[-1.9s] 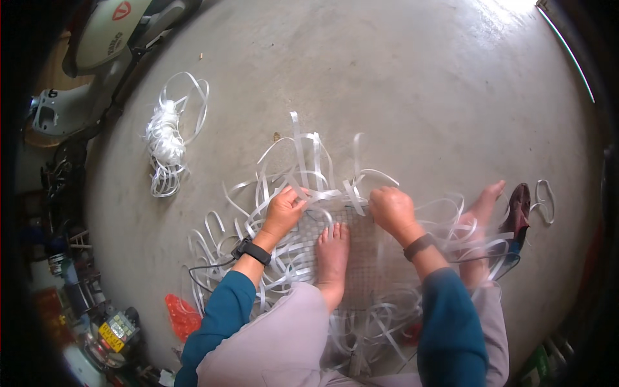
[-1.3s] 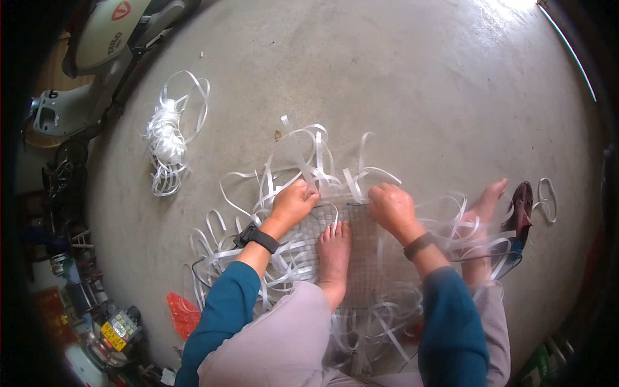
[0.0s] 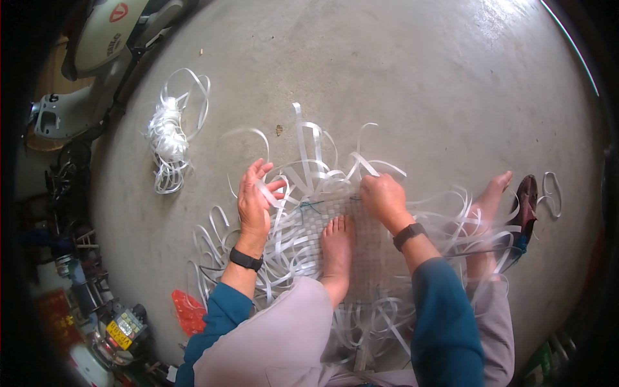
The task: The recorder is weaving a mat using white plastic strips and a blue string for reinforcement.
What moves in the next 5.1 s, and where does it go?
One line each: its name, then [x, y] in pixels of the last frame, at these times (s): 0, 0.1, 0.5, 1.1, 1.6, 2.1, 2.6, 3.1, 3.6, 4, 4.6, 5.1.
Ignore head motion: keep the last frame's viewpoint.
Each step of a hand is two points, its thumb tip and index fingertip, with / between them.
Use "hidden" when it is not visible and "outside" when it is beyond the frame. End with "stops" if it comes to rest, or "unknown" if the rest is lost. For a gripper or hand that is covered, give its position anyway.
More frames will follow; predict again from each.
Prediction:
blue string: [309, 205] [309, 205] [309, 205] [312, 204] [312, 203] [315, 203] [308, 205] [314, 203] [317, 202] [317, 205] [321, 205] [321, 209]
left hand: [253, 173]/[262, 162] [241, 176]/[249, 161] [234, 207]/[207, 177] [304, 216]/[305, 207] [304, 213]/[306, 203] [311, 214]/[309, 214] [313, 232]/[312, 231] [313, 212]/[311, 205] [314, 210]/[310, 209] [311, 216]/[310, 215] [319, 211]/[317, 208] [320, 219]/[320, 216]

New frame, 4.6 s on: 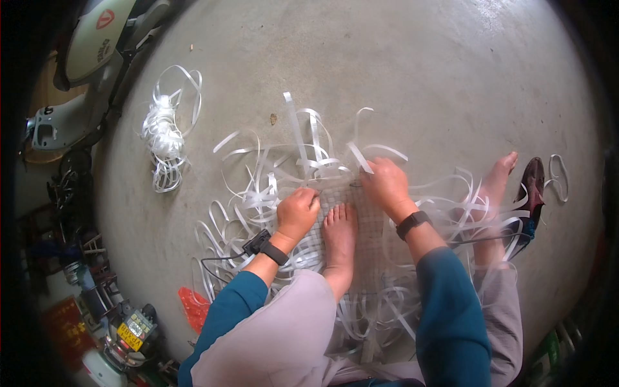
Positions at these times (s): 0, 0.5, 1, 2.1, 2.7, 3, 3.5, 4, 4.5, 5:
blue string: [319, 193] [320, 197] [319, 196] [314, 196] [310, 192] [307, 190] [311, 192] [312, 204] [312, 206] [313, 214]
left hand: [318, 199]/[317, 197] [320, 208]/[320, 205] [317, 211]/[318, 198] [294, 197]/[294, 191] [297, 193]/[296, 185] stops
right hand: [367, 177]/[370, 174] [366, 176]/[369, 175] [368, 175]/[370, 176] [322, 229]/[323, 223] [319, 197]/[323, 195] [321, 195]/[322, 195] [329, 197]/[329, 198] [328, 223]/[328, 221] [328, 230]/[327, 228] [328, 250]/[329, 249]

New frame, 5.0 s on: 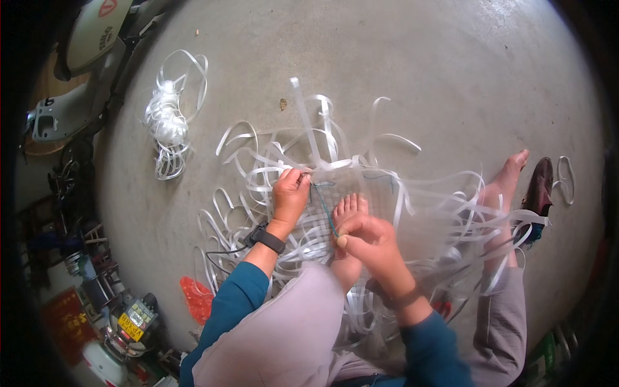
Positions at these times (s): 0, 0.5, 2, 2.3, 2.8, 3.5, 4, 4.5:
blue string: [323, 204] [321, 199] [321, 195] [321, 191] [320, 183] [308, 192] stops
left hand: [308, 180]/[309, 173] [314, 192]/[310, 173] [307, 182]/[308, 173] [311, 178]/[308, 176] [313, 184]/[313, 179] [309, 179]/[308, 177] [306, 177]/[307, 176] [307, 186]/[308, 178]
right hand: [341, 242]/[342, 241] [344, 238]/[343, 236] [354, 228]/[357, 227] [356, 225]/[357, 223] [343, 199]/[341, 194] [310, 248]/[313, 243] [311, 258]/[310, 252] [283, 246]/[284, 238]

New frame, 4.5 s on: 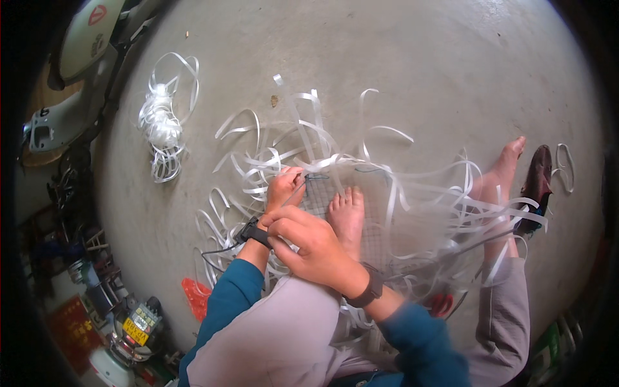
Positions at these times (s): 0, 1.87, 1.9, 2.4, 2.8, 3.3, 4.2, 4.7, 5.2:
blue string: [301, 186] [314, 182] [313, 182] [310, 183] [309, 185] [309, 185] [310, 189] [314, 189] [313, 184]
left hand: [303, 181]/[303, 173] [301, 169]/[301, 173] [301, 169]/[301, 174] [309, 169]/[306, 175] [311, 174]/[312, 176] [307, 172]/[312, 172] [313, 180]/[319, 176] [317, 185]/[321, 185] [314, 194]/[317, 191]
right hand: [277, 242]/[278, 234] [329, 213]/[328, 211] [329, 212]/[327, 210] [331, 201]/[327, 189] [331, 197]/[328, 182] [329, 198]/[325, 185] [330, 200]/[325, 191] [331, 202]/[328, 197] [330, 201]/[329, 196]

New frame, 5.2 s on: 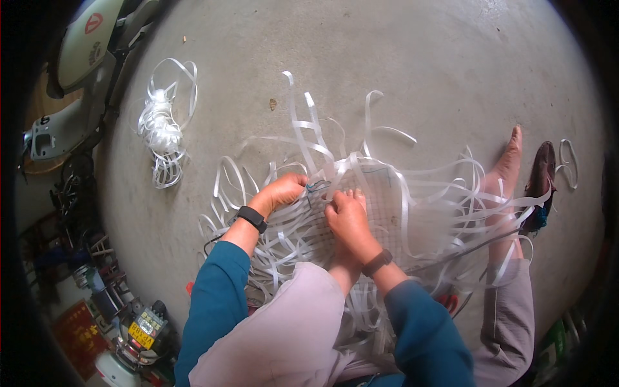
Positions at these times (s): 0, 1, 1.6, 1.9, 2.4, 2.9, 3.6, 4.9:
blue string: [313, 188] [311, 189] [307, 186] [302, 182] [292, 180] [278, 171] [278, 170] [306, 186]
left hand: [315, 197]/[318, 194] [309, 197]/[313, 194] [305, 183]/[307, 184] [290, 169]/[293, 171] [251, 155]/[257, 154] [229, 141]/[233, 138] [232, 133]/[236, 131] [309, 177]/[309, 174]
right hand: [332, 205]/[330, 199] [312, 209]/[318, 203] [318, 201]/[318, 198] [323, 204]/[321, 198] stops

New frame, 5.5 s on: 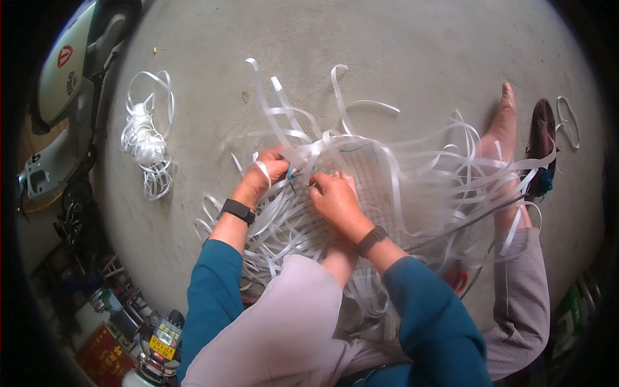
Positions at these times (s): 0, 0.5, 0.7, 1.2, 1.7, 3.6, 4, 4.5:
left hand: [301, 160]/[304, 154] [300, 171]/[305, 160] [300, 172]/[301, 162] [298, 165]/[298, 161] [279, 152]/[281, 148] [300, 165]/[299, 163] [297, 165]/[296, 161] [293, 169]/[294, 162]

